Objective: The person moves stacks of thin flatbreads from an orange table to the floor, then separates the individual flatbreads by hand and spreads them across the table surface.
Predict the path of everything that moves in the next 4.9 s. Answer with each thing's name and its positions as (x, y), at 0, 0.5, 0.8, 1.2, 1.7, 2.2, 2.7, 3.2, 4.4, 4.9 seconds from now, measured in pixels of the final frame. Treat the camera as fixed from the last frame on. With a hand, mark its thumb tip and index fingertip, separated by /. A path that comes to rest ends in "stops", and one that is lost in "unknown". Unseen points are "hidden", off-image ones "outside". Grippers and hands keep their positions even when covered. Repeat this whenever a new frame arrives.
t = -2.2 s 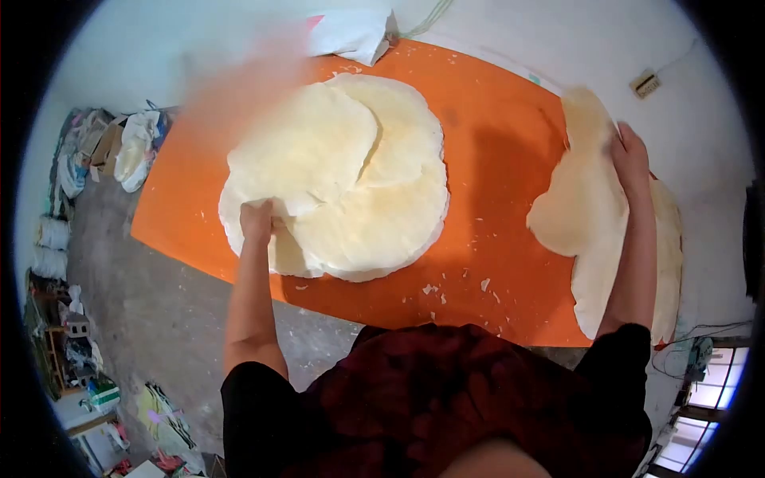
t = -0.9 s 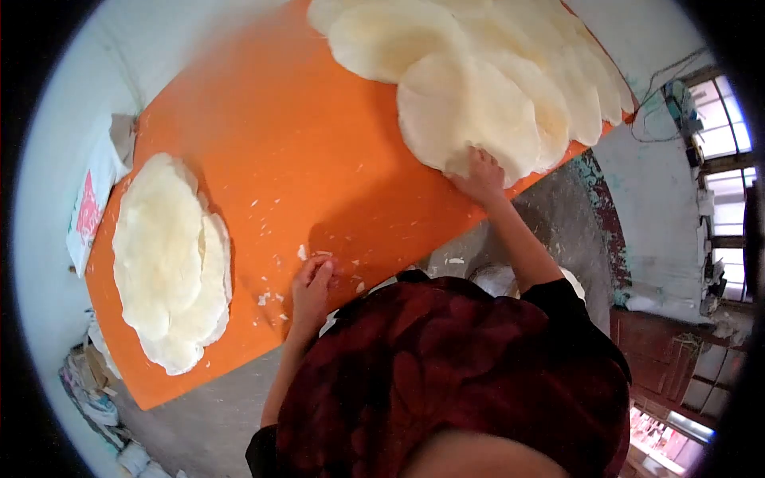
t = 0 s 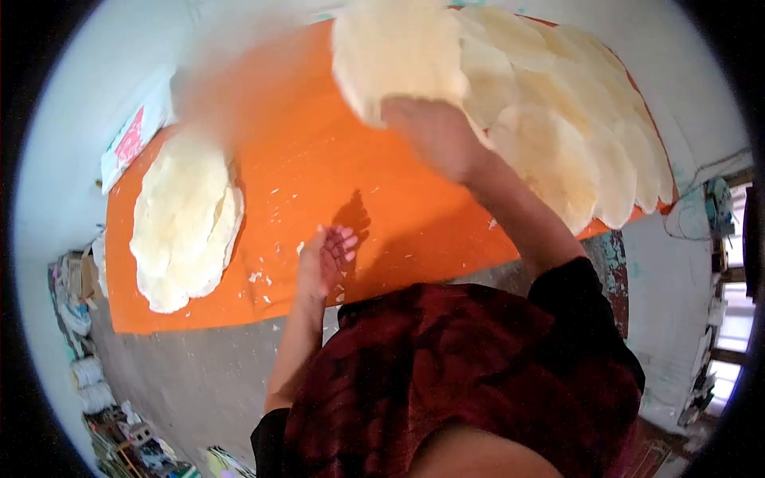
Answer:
thin round flatbread: (397, 57) (331, 190) (326, 192) (309, 199) (274, 221) (266, 209) (203, 153) (195, 187) (126, 254) (126, 254)
thin round flatbread: (397, 57) (348, 186) (344, 187) (332, 187) (307, 202) (299, 195) (325, 112) (372, 117) (136, 235) (153, 229)
left hand: (320, 227)/(339, 229) (277, 214)/(300, 201) (301, 218)/(307, 211) (289, 204)/(298, 204) (270, 202)/(276, 198) (262, 198)/(267, 191) (173, 141)/(183, 136) (168, 217)/(169, 214) (130, 280)/(138, 257) (129, 269)/(134, 263)
right hand: (415, 132)/(394, 115) (333, 248)/(325, 208) (321, 234)/(322, 210) (339, 201)/(338, 198) (253, 200)/(277, 161) (294, 166)/(300, 168) (401, 85)/(392, 93) (438, 74)/(448, 79) (129, 274)/(126, 265) (185, 227)/(189, 216)

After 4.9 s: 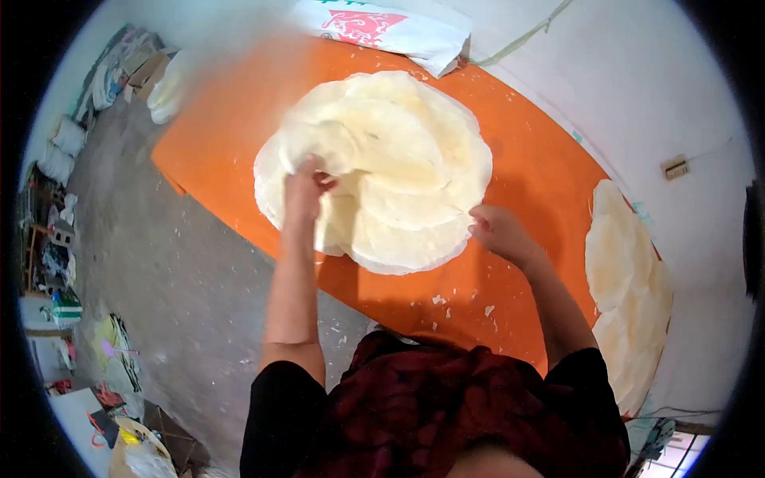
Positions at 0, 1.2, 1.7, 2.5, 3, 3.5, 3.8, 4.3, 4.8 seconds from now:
thin round flatbread: (356, 143) (360, 161) (350, 169) (350, 169) (350, 169) (350, 169) (350, 169) (350, 169) hidden
thin round flatbread: (607, 265) (607, 265) (607, 265) (613, 267) (619, 263) (555, 291) (541, 288) (533, 240) (402, 190)
thin round flatbread: (607, 265) (607, 265) (607, 265) (612, 267) (618, 262) (547, 289) (535, 285) (588, 274) (576, 282)
left hand: (313, 156)/(320, 156) (384, 237)/(386, 230) (405, 258)/(402, 245) (511, 318)/(510, 296) (513, 318)/(511, 297) (540, 290)/(528, 284) (513, 283)/(512, 280) (522, 186)/(520, 185) (359, 223)/(366, 224)
right hand: (473, 228)/(472, 216) (485, 278)/(486, 266) (499, 297)/(503, 292) (595, 293)/(605, 283) (610, 287)/(612, 280) (539, 324)/(534, 314) (528, 314)/(532, 299) (628, 301)/(623, 297) (622, 283)/(619, 279)

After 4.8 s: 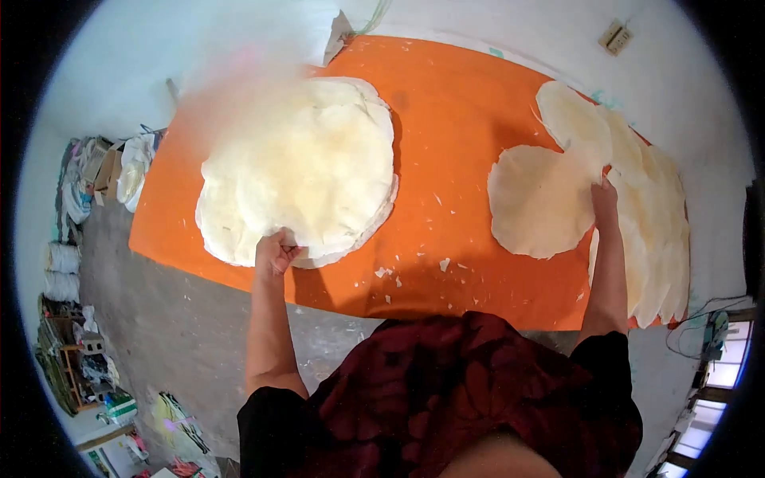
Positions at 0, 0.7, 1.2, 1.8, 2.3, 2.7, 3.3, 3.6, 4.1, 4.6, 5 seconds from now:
thin round flatbread: (544, 201) (333, 117) (327, 125) (346, 141) stops
thin round flatbread: (616, 267) (616, 267) (616, 267) (616, 267) (612, 267) (608, 254) (505, 229) (496, 230) (452, 167) (280, 133) (285, 139)
thin round flatbread: (616, 267) (616, 267) (616, 267) (616, 267) (613, 267) (614, 257) (517, 233) (506, 234) (580, 229) (575, 239) (551, 193)
left hand: (282, 230)/(290, 228) (323, 296)/(333, 301) (330, 293)/(340, 300) (338, 294)/(344, 297) (347, 291)/(350, 296) (480, 282)/(477, 285) (508, 270)/(502, 241) (487, 255)/(486, 246) (423, 159)/(420, 156) (244, 162)/(249, 160) (253, 173)/(259, 173)
right hand: (594, 182)/(590, 179) (363, 157)/(351, 147) (334, 168)/(328, 164) (478, 200)/(481, 182) (594, 284)/(601, 274) (612, 255)/(609, 250) (489, 255)/(489, 237) (495, 253)/(493, 245) (630, 256)/(630, 260) (613, 229)/(612, 225) (563, 140)/(552, 127)

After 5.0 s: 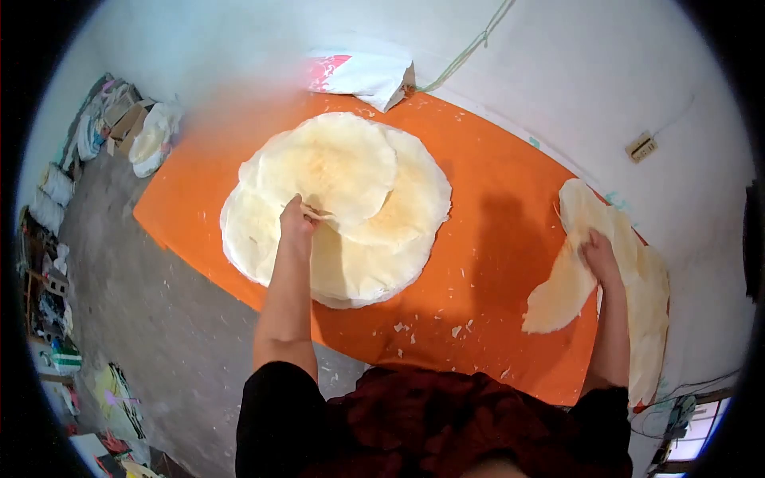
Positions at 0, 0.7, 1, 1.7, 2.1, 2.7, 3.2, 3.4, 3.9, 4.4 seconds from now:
thin round flatbread: (325, 170) (354, 163) (354, 163) (354, 163) (354, 163) hidden hidden hidden hidden hidden
thin round flatbread: (564, 284) (288, 210) (293, 215) (304, 208) stops
thin round flatbread: (583, 213) (583, 213) (583, 213) (583, 213) (582, 223) (534, 303) (539, 329) (545, 326) (536, 336) (479, 308)
thin round flatbread: (583, 213) (583, 213) (583, 213) (583, 213) (584, 224) (544, 304) (551, 332) (560, 330) (565, 330) (579, 350)
left hand: (300, 196)/(305, 198) (401, 334)/(397, 317) (403, 336)/(402, 318) (518, 321)/(512, 299) (516, 319)/(510, 297) (513, 316)/(506, 305) (536, 330)/(532, 327) (552, 337)/(550, 339) (547, 335)/(545, 341) (479, 286)/(476, 289)
right hand: (588, 244)/(581, 230) (311, 254)/(297, 247) (319, 270)/(303, 257) (596, 268)/(592, 267) (595, 254)/(595, 255) (565, 347)/(562, 348) (573, 369)/(575, 368) (551, 347)/(553, 337) (561, 348)/(560, 337) (615, 361)/(614, 358)

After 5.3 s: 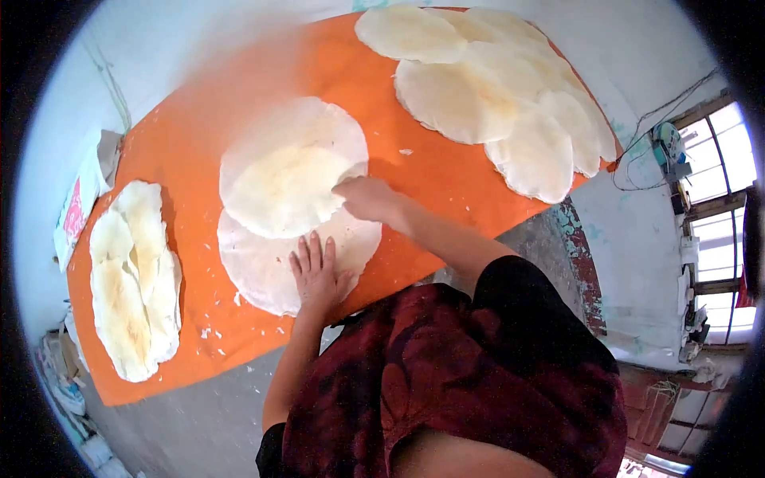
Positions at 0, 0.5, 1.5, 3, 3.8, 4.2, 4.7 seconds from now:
thin round flatbread: (296, 251) (303, 266) stops
thin round flatbread: (457, 100) (459, 99) (460, 160) (367, 192) stops
thin round flatbread: (457, 100) (459, 99) (459, 161) (251, 119) (248, 212) stops
thin round flatbread: (532, 153) (532, 153) (532, 153) (532, 153) (530, 148) (533, 147) (505, 129)
thin round flatbread: (532, 153) (532, 153) (532, 153) (532, 153) (533, 147) (538, 145) (514, 126)
left hand: (349, 272)/(328, 239) (370, 255)/(340, 235) (432, 175)/(432, 175) (380, 267)/(366, 261) (483, 192)/(481, 193) (515, 169)/(511, 174) (480, 138)/(484, 144)
right hand: (348, 198)/(345, 194) (448, 132)/(447, 123) (454, 184)/(449, 163) (307, 168)/(277, 168) (525, 196)/(523, 175) (552, 196)/(550, 170) (534, 167)/(530, 163)

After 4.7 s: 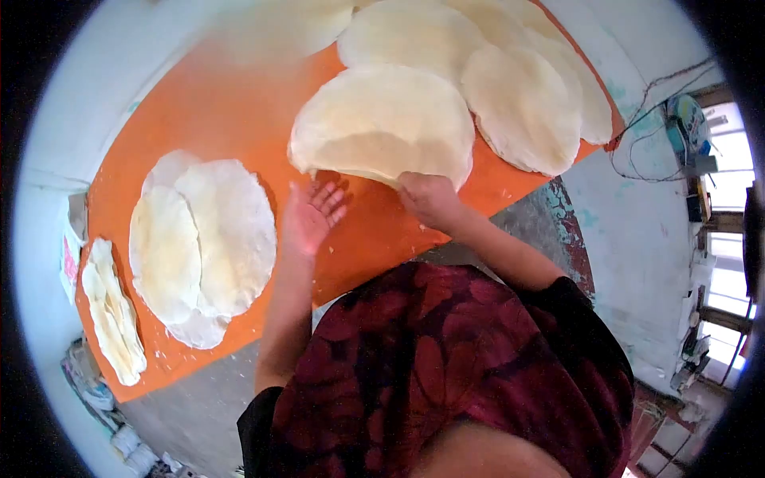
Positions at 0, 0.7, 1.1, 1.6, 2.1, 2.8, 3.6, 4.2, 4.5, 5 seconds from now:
thin round flatbread: (382, 129) (336, 170) (339, 171) (200, 136) (183, 192) (187, 179) stops
thin round flatbread: (382, 129) (330, 173) (334, 172) (326, 44) (317, 74) (187, 274) stops
thin round flatbread: (293, 24) (293, 24) (293, 24) (293, 24) (293, 24) (293, 24) (286, 25) (284, 161) (312, 186) (319, 188)
left hand: (296, 180)/(321, 176) (295, 220)/(301, 198) (301, 224)/(303, 213) (143, 202)/(148, 197) (188, 236)/(162, 225) (276, 265)/(266, 248) (279, 265)/(263, 248) (224, 211)/(238, 200) (246, 227)/(257, 216) (271, 236)/(276, 235)
right hand: (405, 195)/(403, 186) (318, 252)/(312, 204) (318, 218)/(313, 208) (399, 34)/(393, 38) (344, 25)/(346, 19) (212, 285)/(202, 287) (280, 57)/(276, 49) (322, 216)/(308, 207) (319, 260)/(308, 231) (273, 232)/(289, 227)

